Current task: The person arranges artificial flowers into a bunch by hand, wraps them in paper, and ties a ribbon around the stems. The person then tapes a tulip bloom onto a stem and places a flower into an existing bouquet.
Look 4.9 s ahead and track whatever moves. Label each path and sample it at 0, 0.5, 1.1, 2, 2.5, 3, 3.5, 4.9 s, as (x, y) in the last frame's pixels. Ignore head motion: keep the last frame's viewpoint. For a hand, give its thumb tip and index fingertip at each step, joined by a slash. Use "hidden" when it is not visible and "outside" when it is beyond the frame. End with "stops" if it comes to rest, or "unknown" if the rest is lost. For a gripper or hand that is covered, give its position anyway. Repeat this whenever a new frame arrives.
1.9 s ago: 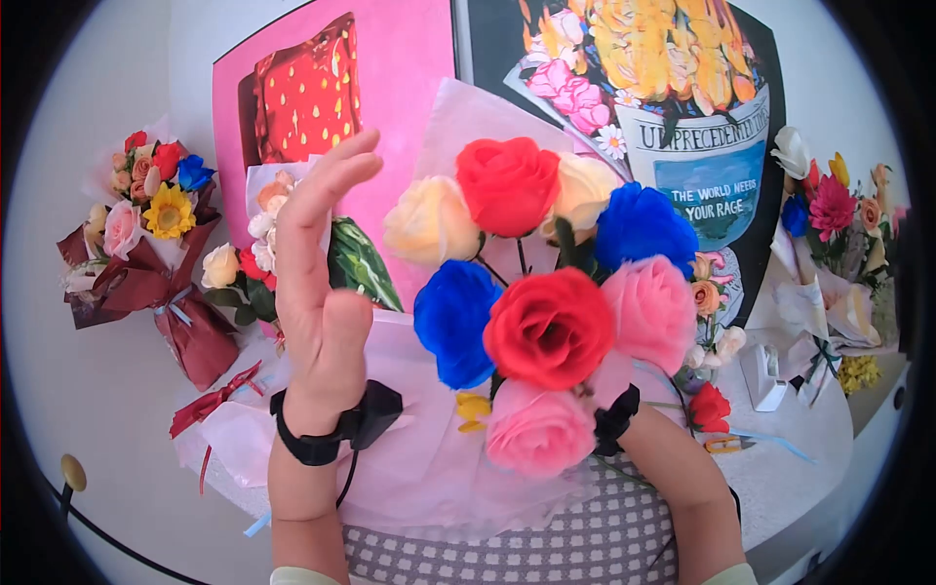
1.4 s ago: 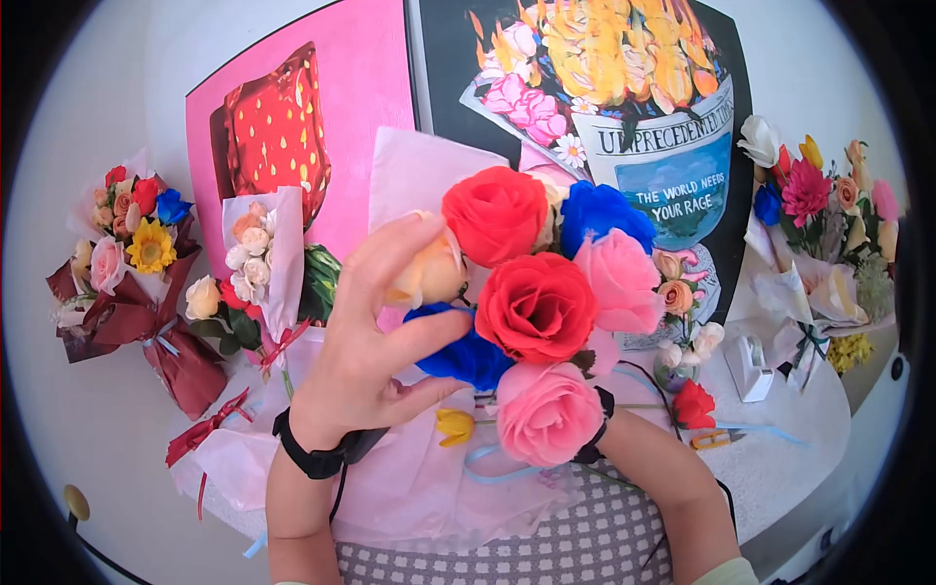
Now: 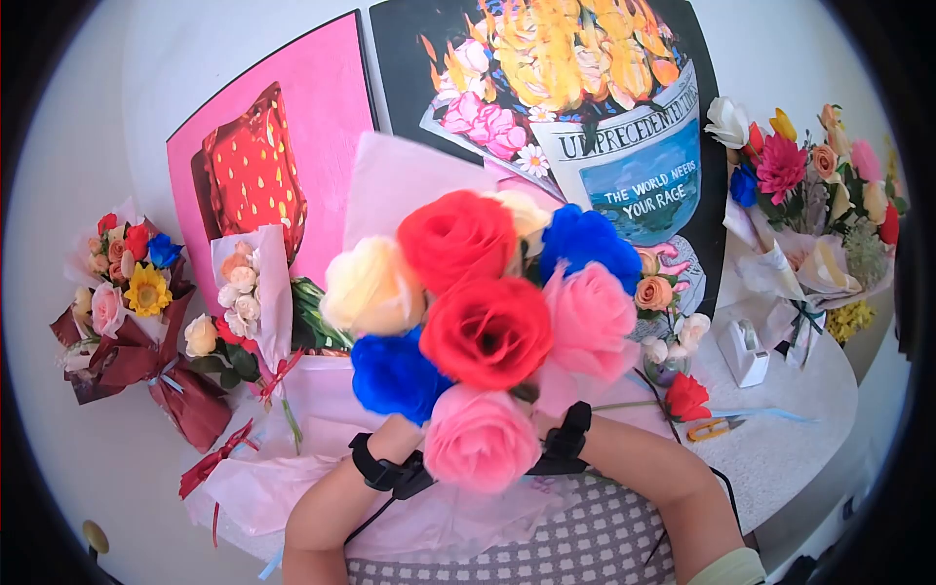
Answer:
bunch of multicolored roses with pink paper: (480, 322) (464, 350) (442, 359) (306, 274) (314, 277) (319, 262) (402, 324) (407, 354)
left hand: (468, 384)/(474, 349) (476, 352)/(477, 328) (465, 336)/(463, 326) (400, 302)/(398, 327) (412, 315)/(404, 330) (412, 313)/(409, 333) (407, 329)/(410, 330) (581, 411)/(588, 403)
right hand: (447, 409)/(438, 363) (451, 407)/(448, 357) (473, 378)/(476, 327) (419, 396)/(432, 356) (421, 389)/(435, 374) (411, 401)/(422, 370) (432, 400)/(416, 363) (685, 337)/(688, 333)

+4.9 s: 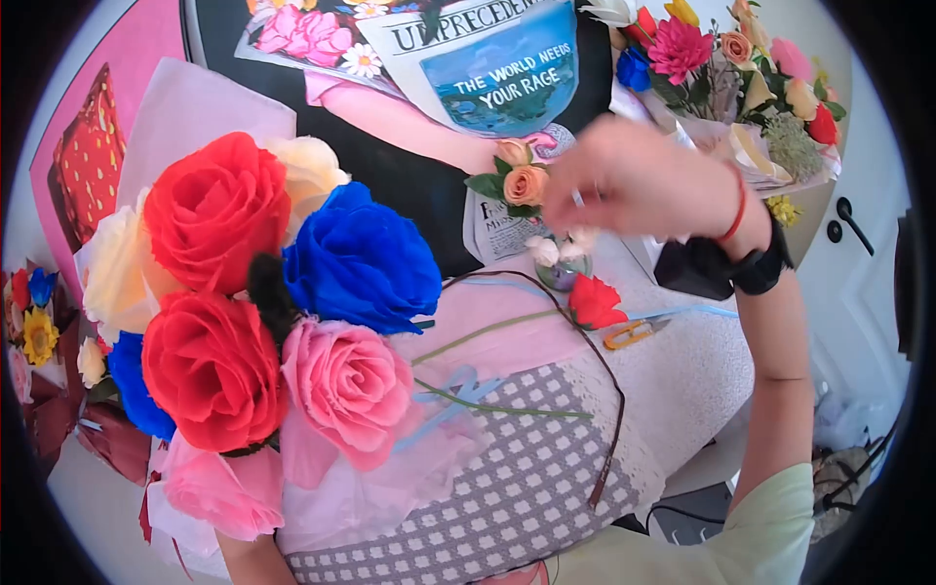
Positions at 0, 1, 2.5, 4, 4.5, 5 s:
bunch of multicolored roses with pink paper: (256, 314) (288, 332) (351, 399) hidden (322, 368) (305, 356)
single red rose: (595, 303) (416, 14) (240, 272) (214, 247) (208, 230) (216, 224)
dark brown ribbon: (588, 339) (355, 164) (509, 480) stops
left hand: (467, 337)/(475, 325) (287, 305)/(313, 272) (315, 392)/(345, 353) unknown
right hand: (573, 229)/(578, 224) (529, 107)/(524, 60) (419, 327)/(372, 303) (302, 197)/(274, 173) (294, 234)/(273, 223) (311, 150)/(296, 135)

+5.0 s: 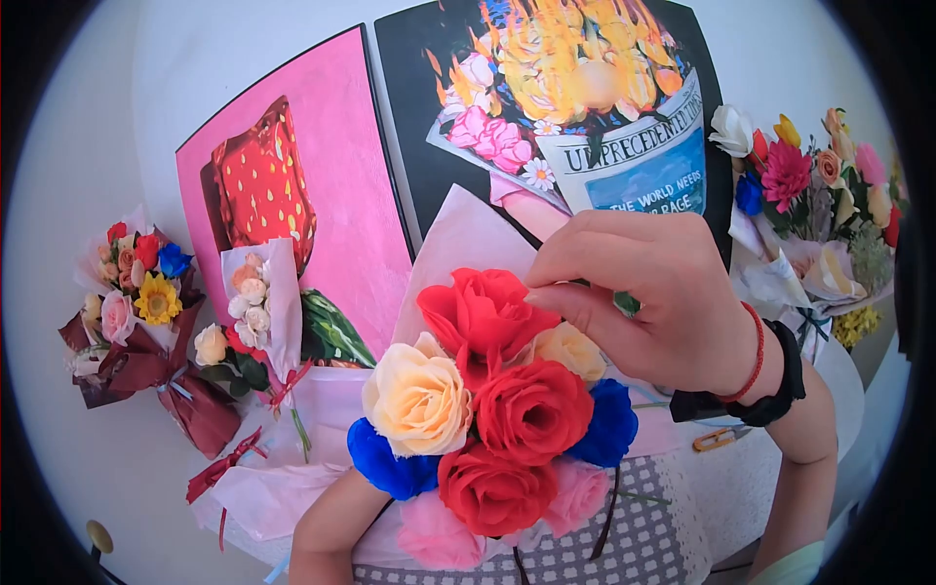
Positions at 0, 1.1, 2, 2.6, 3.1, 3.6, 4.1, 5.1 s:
bunch of multicolored roses with pink paper: (490, 412) (476, 418) (329, 284) (304, 293) (312, 277) (320, 270) (343, 253) (285, 243)
single red rose: (483, 317) (464, 326) hidden hidden hidden hidden hidden hidden
left hand: (506, 401)/(508, 332) (414, 426)/(423, 396) (422, 329)/(425, 361) (378, 302)/(383, 342) (379, 295)/(388, 336) (385, 301)/(399, 345) (416, 317)/(436, 307) (360, 297)/(391, 316)
right hand: (560, 290)/(557, 281) (538, 422)/(501, 404) (450, 436)/(452, 385) (552, 409)/(548, 399) (492, 426)/(491, 391) (411, 398)/(425, 377) (428, 387)/(439, 372) (512, 376)/(520, 376)

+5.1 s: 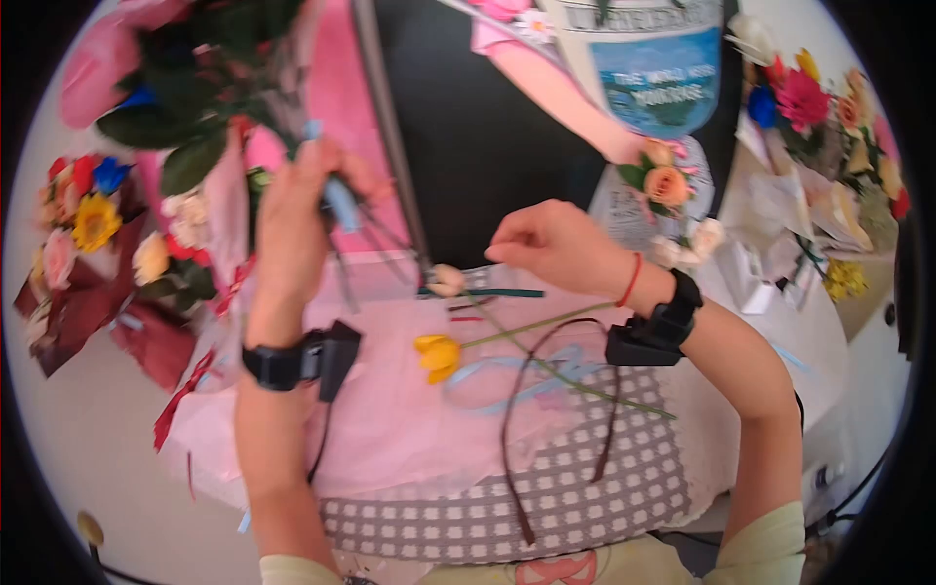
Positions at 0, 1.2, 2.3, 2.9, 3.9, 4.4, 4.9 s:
bunch of multicolored roses with pink paper: (212, 80) (423, 174) (508, 314) (491, 263) (416, 188) (418, 187) (402, 176)
single red rose: hidden hidden (463, 196) (459, 121) hidden hidden hidden
left hand: (307, 140)/(348, 166) (426, 240)/(433, 243) (402, 208)/(409, 214) (385, 204)/(392, 211) (524, 265)/(521, 276) (508, 251)/(504, 264) (470, 244)/(470, 257)
right hand: (501, 251)/(509, 252) (766, 277)/(764, 286) (763, 275)/(763, 282) (766, 268)/(766, 276) (788, 294)/(780, 303) (772, 315)/(774, 324) (774, 313)/(776, 320)

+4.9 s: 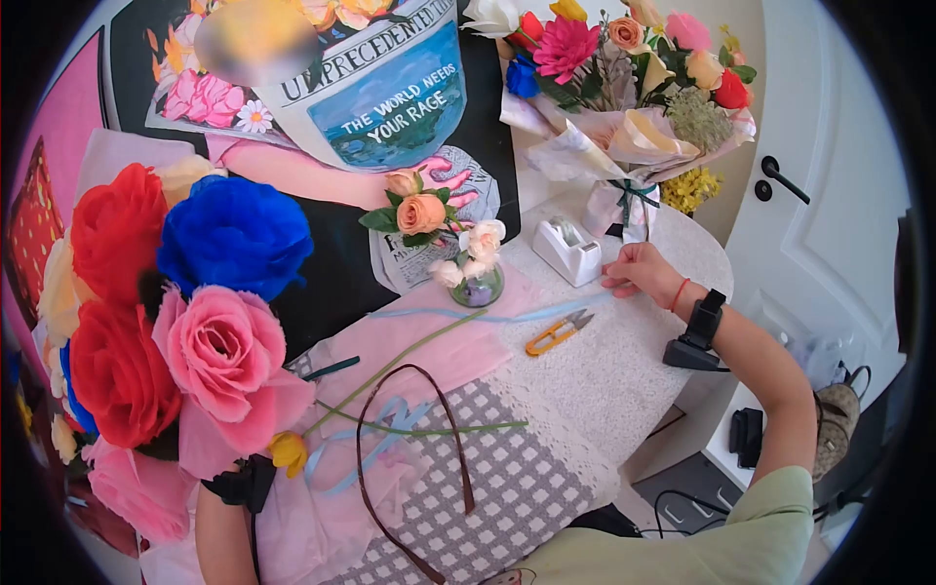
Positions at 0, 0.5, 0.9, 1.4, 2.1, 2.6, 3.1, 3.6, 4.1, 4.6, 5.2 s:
bunch of multicolored roses with pink paper: (175, 322) (151, 234) (170, 222) (175, 223) (212, 207) (224, 207) (177, 205) (185, 208) (151, 216) (171, 201) (178, 202)
strip of clear tape: (597, 265) (480, 295) (233, 384) (226, 366) hidden hidden (245, 343) (239, 362) (235, 336) (222, 361) (222, 363)
left hand: (245, 358)/(257, 365) (236, 350)/(257, 369) (257, 353)/(276, 350) (255, 355)/(277, 352) (260, 363)/(260, 354) (260, 359)/(259, 349) (255, 358)/(270, 354) (260, 364)/(275, 361) (229, 346)/(248, 352) (244, 352)/(260, 353) (265, 359)/(258, 349)
right hand: (609, 267)/(616, 272) (501, 301)/(511, 280) (251, 401)/(270, 370) (229, 368)/(273, 350) (236, 356)/(276, 327) (230, 347)/(257, 322) (251, 333)/(265, 324) (248, 357)/(281, 332) (251, 343)/(275, 327) (229, 361)/(265, 337) (224, 365)/(267, 342)

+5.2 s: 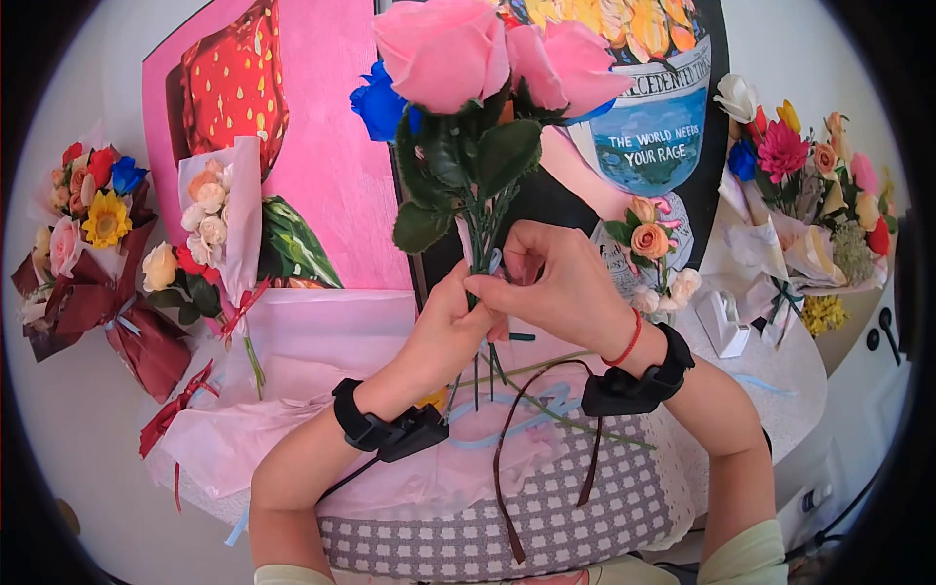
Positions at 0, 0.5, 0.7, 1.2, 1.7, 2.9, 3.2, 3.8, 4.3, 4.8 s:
bunch of multicolored roses with pink paper: (483, 124) (478, 125) (477, 126) (432, 114) (370, 114) (474, 119) (540, 135) (501, 116) (508, 114) (449, 131)
left hand: (503, 299)/(503, 288) (464, 276)/(517, 278) (463, 273)/(519, 278) (449, 258)/(492, 248) (436, 265)/(474, 228) (465, 263)/(506, 245) (467, 262)/(472, 225) (489, 278)/(497, 229) (511, 293)/(540, 304) (478, 287)/(501, 283)
right hand: (481, 286)/(529, 286) (484, 284)/(527, 293) (489, 291)/(535, 285) (499, 277)/(521, 277) (498, 269)/(508, 273) (501, 276)/(499, 257) (488, 295)/(474, 257) (494, 280)/(489, 269) (503, 270)/(485, 262) (472, 275)/(476, 272)

